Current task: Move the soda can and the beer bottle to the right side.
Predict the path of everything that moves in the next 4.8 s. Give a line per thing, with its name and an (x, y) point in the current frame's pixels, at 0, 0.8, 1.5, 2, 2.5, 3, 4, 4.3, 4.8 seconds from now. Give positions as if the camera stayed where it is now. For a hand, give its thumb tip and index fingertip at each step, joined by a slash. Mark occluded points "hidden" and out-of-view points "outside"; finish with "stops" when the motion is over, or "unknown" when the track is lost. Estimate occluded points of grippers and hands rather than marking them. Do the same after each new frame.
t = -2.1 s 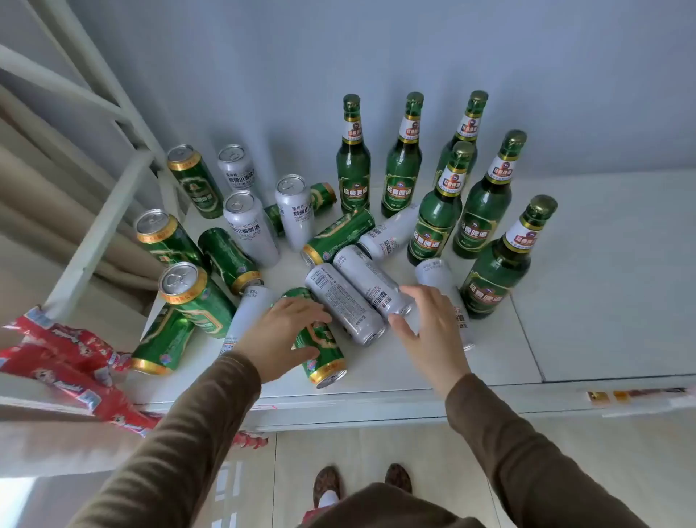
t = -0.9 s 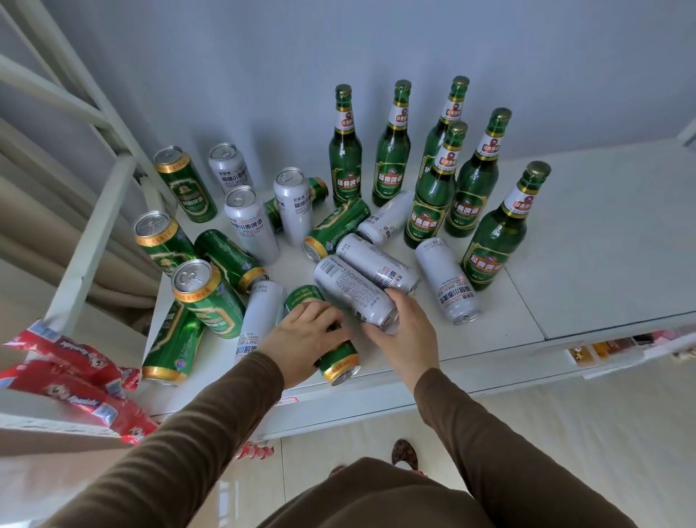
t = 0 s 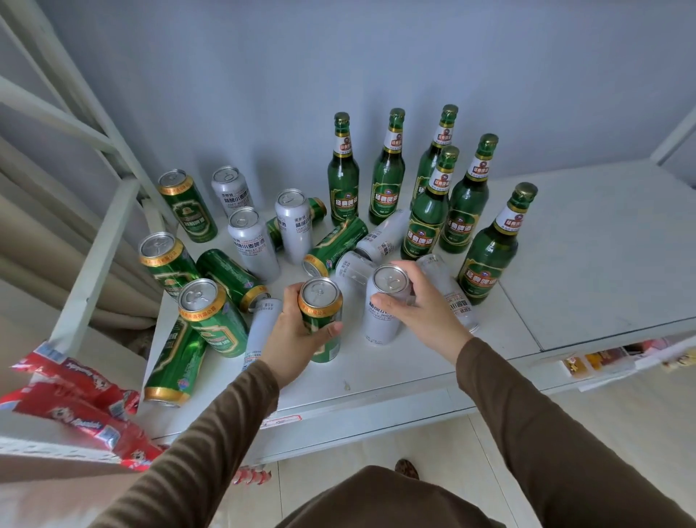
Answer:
green can with gold rim: (321, 319) (422, 317) (625, 273) (651, 203) (664, 159) (658, 152) (651, 154) stops
silver can: (385, 305) (502, 318) outside outside outside outside (690, 150) stops
left hand: (340, 327)/(315, 293) (450, 328)/(423, 288) (663, 279)/(632, 246) (681, 206)/(659, 181) outside/(670, 139) (689, 148)/(664, 134) (659, 159)/(633, 135) (621, 190)/(596, 162) (609, 211)/(588, 168)
right hand: (374, 300)/(383, 271) (504, 300)/(507, 275) outside outside outside outside outside (667, 175)/(664, 156) (628, 209)/(621, 182)

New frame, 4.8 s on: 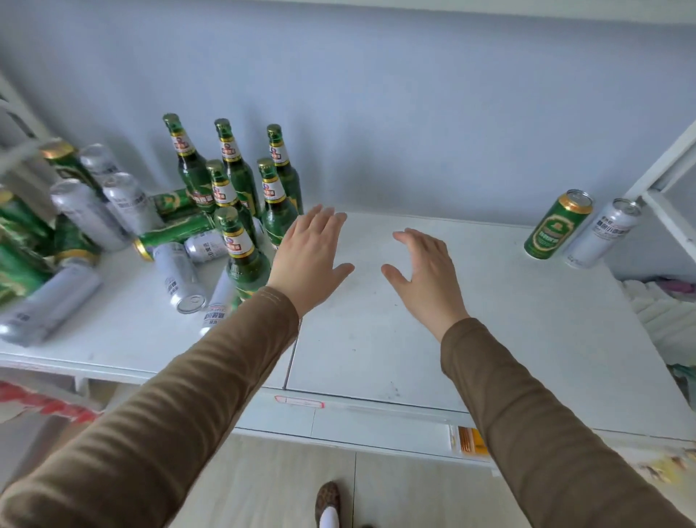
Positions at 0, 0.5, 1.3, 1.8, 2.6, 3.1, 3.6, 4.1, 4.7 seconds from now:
green beer bottle: (231, 209) (230, 214) (228, 222) (216, 213) (354, 202) (463, 197) stops
green beer bottle: (246, 265) (246, 265) (246, 271) (252, 264) (427, 242) (514, 210) (503, 205) stops
left hand: (353, 261)/(340, 210) (237, 236)/(208, 173) (233, 214)/(229, 198) (223, 200)/(213, 196) (370, 184)/(359, 175) (483, 181)/(469, 178) (482, 181)/(469, 177) (469, 191)/(456, 166) (389, 223)/(382, 194)
right hand: (387, 266)/(397, 237) (278, 253)/(295, 213) (223, 257)/(241, 240) (229, 244)/(251, 235) (419, 215)/(434, 210) (512, 188)/(524, 184) (500, 186)/(511, 181) (505, 191)/(518, 178) (411, 229)/(435, 210)

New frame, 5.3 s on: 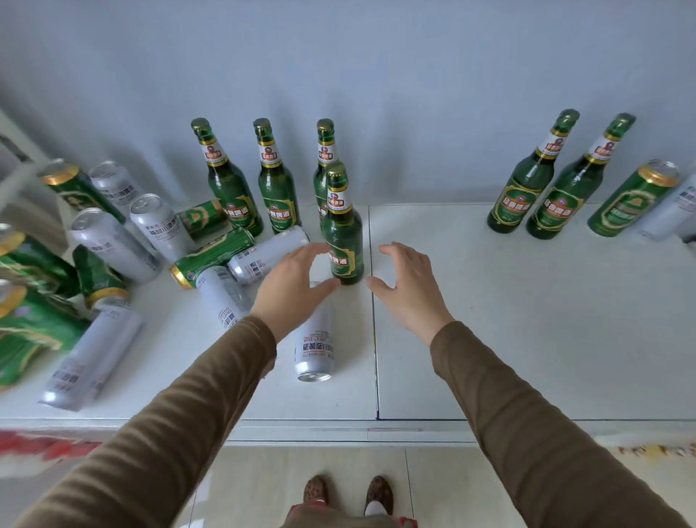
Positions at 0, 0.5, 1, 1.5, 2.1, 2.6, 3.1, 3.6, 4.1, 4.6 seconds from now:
silver can: (314, 337) (314, 337) (314, 337) (302, 341) (331, 291) (438, 270) (511, 250) (524, 236) (558, 252) (650, 264)
green beer bottle: (341, 232) (341, 232) (341, 232) (340, 230) (385, 246) (517, 268) (602, 246) (602, 225) (598, 224) (596, 223)
left hand: (337, 279)/(328, 247) (268, 300)/(274, 274) (311, 336)/(336, 318) (278, 352)/(322, 339) (323, 320)/(336, 274) (450, 297)/(443, 260) (537, 263)/(516, 235) (550, 246)/(524, 221) (585, 262)/(555, 239) (679, 281)/(650, 249)
right hand: (371, 276)/(383, 248) (327, 295)/(344, 270) (353, 261)/(377, 246) (316, 215)/(337, 202) (368, 232)/(385, 223) (514, 246)/(530, 233) (608, 223)/(618, 212) (608, 205)/(616, 194) (608, 204)/(607, 192) outside

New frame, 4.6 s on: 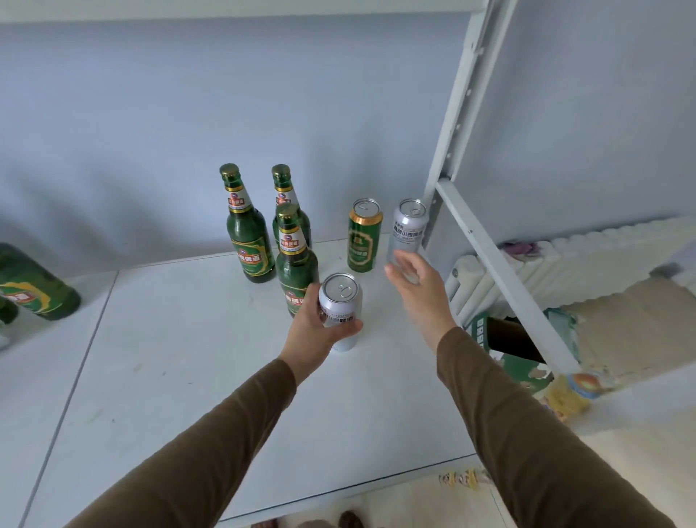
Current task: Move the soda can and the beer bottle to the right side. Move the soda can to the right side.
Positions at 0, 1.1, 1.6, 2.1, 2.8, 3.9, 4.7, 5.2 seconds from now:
silver can: (340, 310) (402, 265) stops
silver can: outside outside outside outside outside outside (189, 390) (286, 358)
silver can: outside outside outside outside outside outside (256, 395) (359, 364)
left hand: (361, 326)/(340, 295) (377, 320)/(363, 286) (129, 391)/(125, 361) outside outside outside (178, 429)/(168, 383) (286, 386)/(277, 338)
right hand: (386, 266)/(392, 254) (401, 301)/(402, 291) (176, 361)/(177, 345) outside outside outside (225, 413)/(266, 387) (332, 378)/(365, 351)

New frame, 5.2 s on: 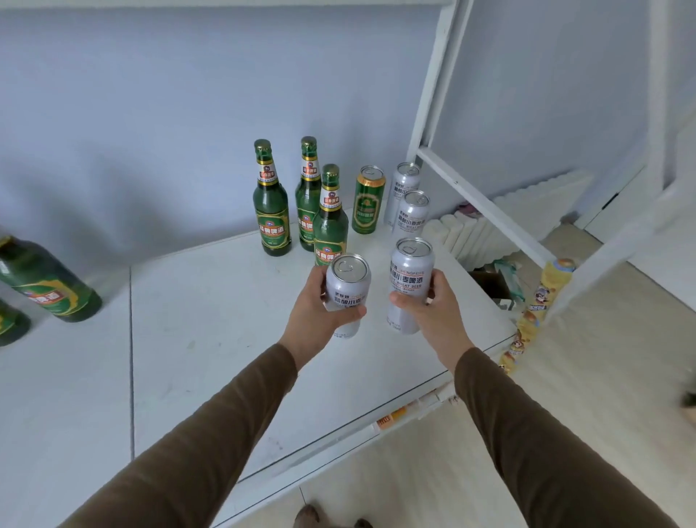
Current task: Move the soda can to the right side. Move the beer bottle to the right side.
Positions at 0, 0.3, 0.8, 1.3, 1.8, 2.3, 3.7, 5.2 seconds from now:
silver can: (347, 295) (389, 277) (420, 249) stops
silver can: (410, 284) (449, 260) (462, 229) (452, 221) (450, 225) (448, 215) stops
green beer bottle: outside outside outside outside outside outside outside (87, 262)
green beer bottle: (43, 281) (43, 281) (43, 281) (43, 281) (43, 281) (43, 281) (43, 281) (184, 266)
left hand: (364, 307)/(344, 274) (408, 289)/(387, 262) (441, 256)/(420, 235) (438, 249)/(416, 227) (434, 257)/(411, 230) (380, 297)/(351, 268) outside (34, 240)/(25, 237)
right hand: (393, 298)/(410, 276) (433, 275)/(449, 254) (447, 243)/(454, 230) (434, 240)/(443, 219) (431, 245)/(442, 219) (431, 286)/(451, 265) outside (123, 237)/(141, 231)

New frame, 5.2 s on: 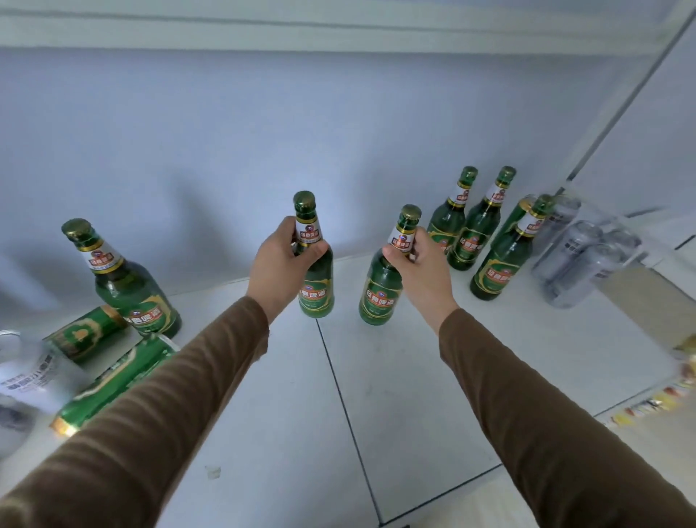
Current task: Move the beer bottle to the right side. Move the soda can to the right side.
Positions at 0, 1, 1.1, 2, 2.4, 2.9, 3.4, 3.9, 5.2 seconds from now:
green beer bottle: (312, 263) (408, 244) stops
green beer bottle: (386, 274) (463, 255) (461, 254) (457, 265) stops
green can with gold rim: outside outside outside outside outside outside outside outside (72, 468)
silver can: outside outside outside outside outside outside outside outside (199, 486)
left hand: (322, 243)/(310, 239) (439, 221)/(427, 220) (438, 220)/(426, 219) (371, 280)/(356, 242) (211, 376)/(186, 334) (80, 473)/(46, 428) outside outside (86, 510)/(51, 459)
right hand: (382, 246)/(393, 242) (470, 227)/(477, 224) (468, 228)/(474, 223) (406, 282)/(405, 240) (248, 362)/(238, 320) (129, 436)/(116, 389) outside outside outside/(205, 472)

